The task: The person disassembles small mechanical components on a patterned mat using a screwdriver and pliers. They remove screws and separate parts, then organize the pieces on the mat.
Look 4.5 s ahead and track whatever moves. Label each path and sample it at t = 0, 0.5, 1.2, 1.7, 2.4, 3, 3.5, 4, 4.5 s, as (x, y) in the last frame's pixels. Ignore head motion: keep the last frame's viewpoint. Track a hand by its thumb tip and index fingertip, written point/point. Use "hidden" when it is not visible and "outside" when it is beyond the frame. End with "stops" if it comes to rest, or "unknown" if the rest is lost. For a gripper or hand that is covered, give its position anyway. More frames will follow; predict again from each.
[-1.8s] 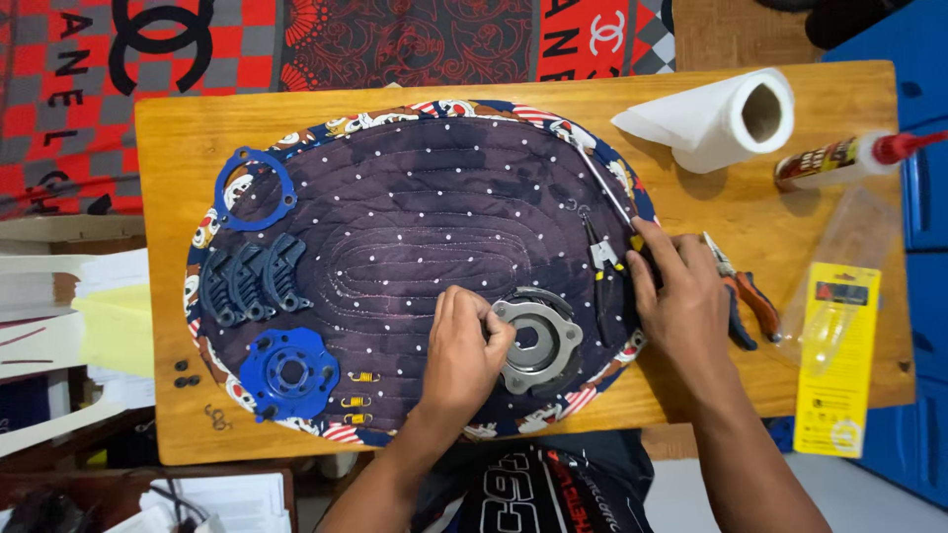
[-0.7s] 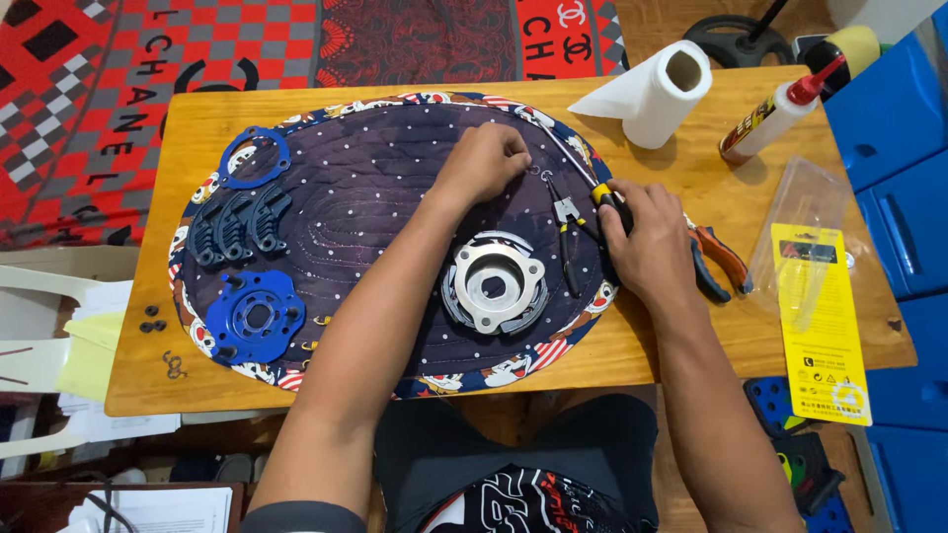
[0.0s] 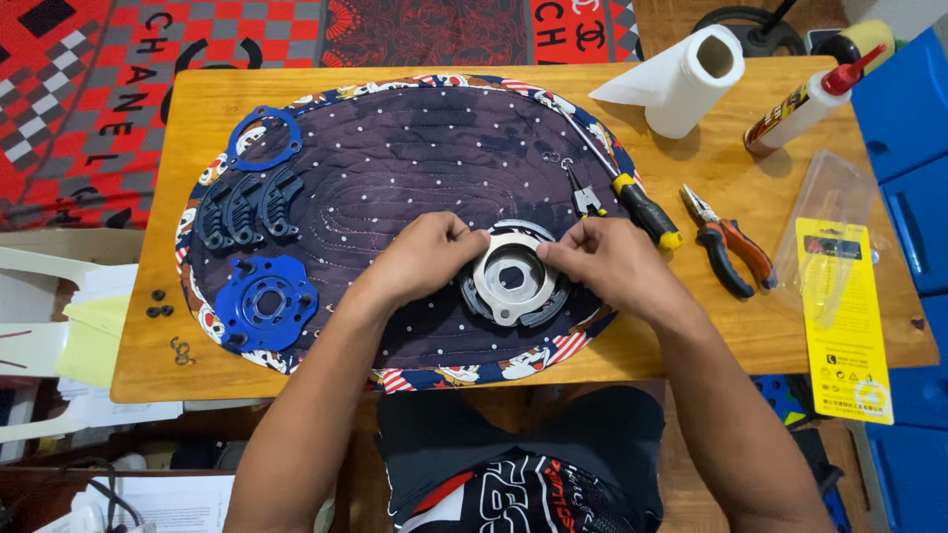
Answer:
silver three-hole ring plate: (514, 275) (510, 283) (503, 286) (510, 292) (509, 290) (507, 290) (495, 268) (401, 132) (407, 152)
left hand: (483, 240)/(467, 254) (486, 242)/(470, 259) (506, 343)/(501, 307) (499, 347)/(497, 313) (502, 347)/(497, 312) (500, 349)/(500, 316) (496, 334)/(490, 294) (425, 170)/(403, 147) (509, 156)/(507, 137)
right hand: (544, 253)/(566, 264) (536, 253)/(571, 280) (526, 341)/(527, 296) (562, 293)/(566, 275) (556, 272)/(561, 287) (556, 270)/(558, 287) (549, 243)/(540, 240) (508, 131)/(501, 117) (571, 243)/(600, 213)

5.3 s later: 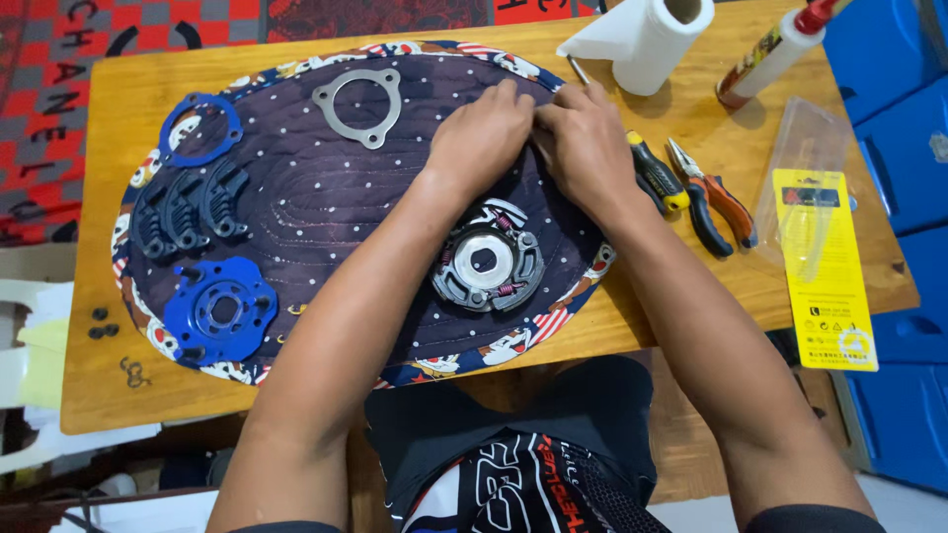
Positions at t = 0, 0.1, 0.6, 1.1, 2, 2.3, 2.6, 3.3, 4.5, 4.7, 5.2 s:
small metal circlips: hidden hidden hidden (631, 342) hidden hidden hidden hidden (549, 367) stops
black-handled snap ring pliers: (589, 188) (592, 189) (610, 198) stops
yellow packaging card: (824, 268) (824, 268) (824, 268) (824, 268) (824, 268) (824, 268) (817, 333) outside outside outside outside
clear plastic blister pack: (803, 181) (803, 181) (803, 181) (803, 181) (803, 181) (803, 181) (759, 205) (838, 252) (831, 264) (853, 288) (888, 314)
left hand: (515, 118)/(511, 115) (512, 117)/(508, 113) (616, 345)/(614, 329) (614, 363)/(612, 338) (675, 274)/(668, 233) (746, 287)/(749, 269) (794, 260)/(754, 194) (870, 233)/(820, 184) (757, 234)/(803, 236) (765, 247)/(823, 237) (783, 292)/(820, 263)
right hand: (530, 133)/(534, 122) (530, 134)/(538, 127) (635, 331)/(643, 316) (630, 349)/(640, 330) (739, 219)/(781, 214) (813, 279)/(854, 269) (781, 362)/(817, 360) (919, 506)/(945, 486) outside outside outside

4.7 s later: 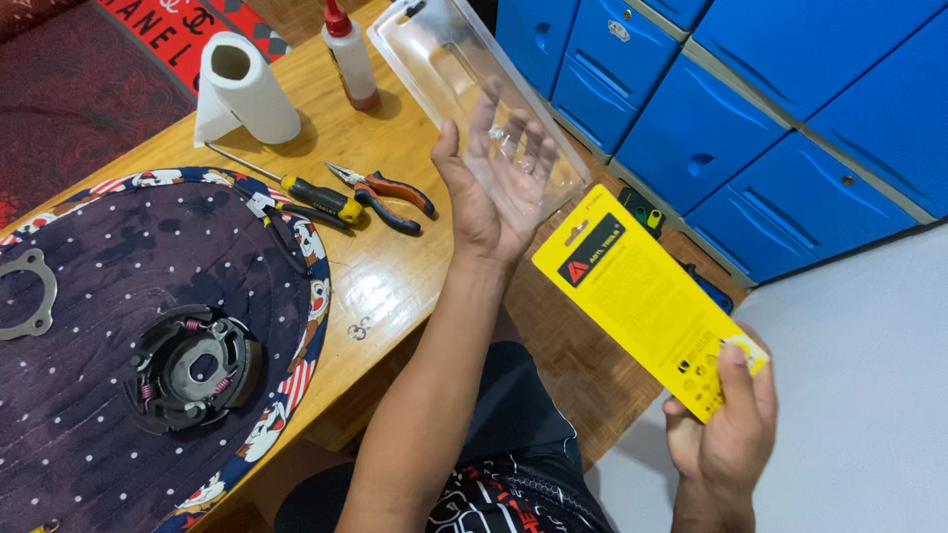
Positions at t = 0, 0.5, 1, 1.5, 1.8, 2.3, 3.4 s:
round metal clutch assembly with pink springs: (193, 369) (193, 369) (193, 369) (193, 369) (193, 369) (193, 369) (270, 252)
black and yellow screwdriver: (292, 184) (292, 184) (292, 184) (292, 184) (292, 184) (292, 184) (400, 69)
orange and black needle-nose pliers: (381, 194) (381, 194) (381, 194) (381, 194) (381, 194) (442, 94) (497, 21)
yellow packaging card: (649, 302) (653, 283) (593, 158) outside (422, 2) outside outside
clear plastic blister pack: (478, 111) (497, 114) (593, 159) outside (428, 4) outside outside
left hand: (442, 122)/(497, 81) (481, 144)/(521, 98) (585, 189)/(602, 182) (566, 297)/(570, 271) (506, 347)/(517, 317) (428, 383)/(447, 349) (341, 291)/(219, 238)
right hand: (741, 347)/(725, 318) (729, 333)/(724, 307) (651, 251)/(661, 206) (518, 54)/(478, 19) (507, 54)/(471, 34) (475, 123)/(475, 90) (500, 80)/(511, 63)

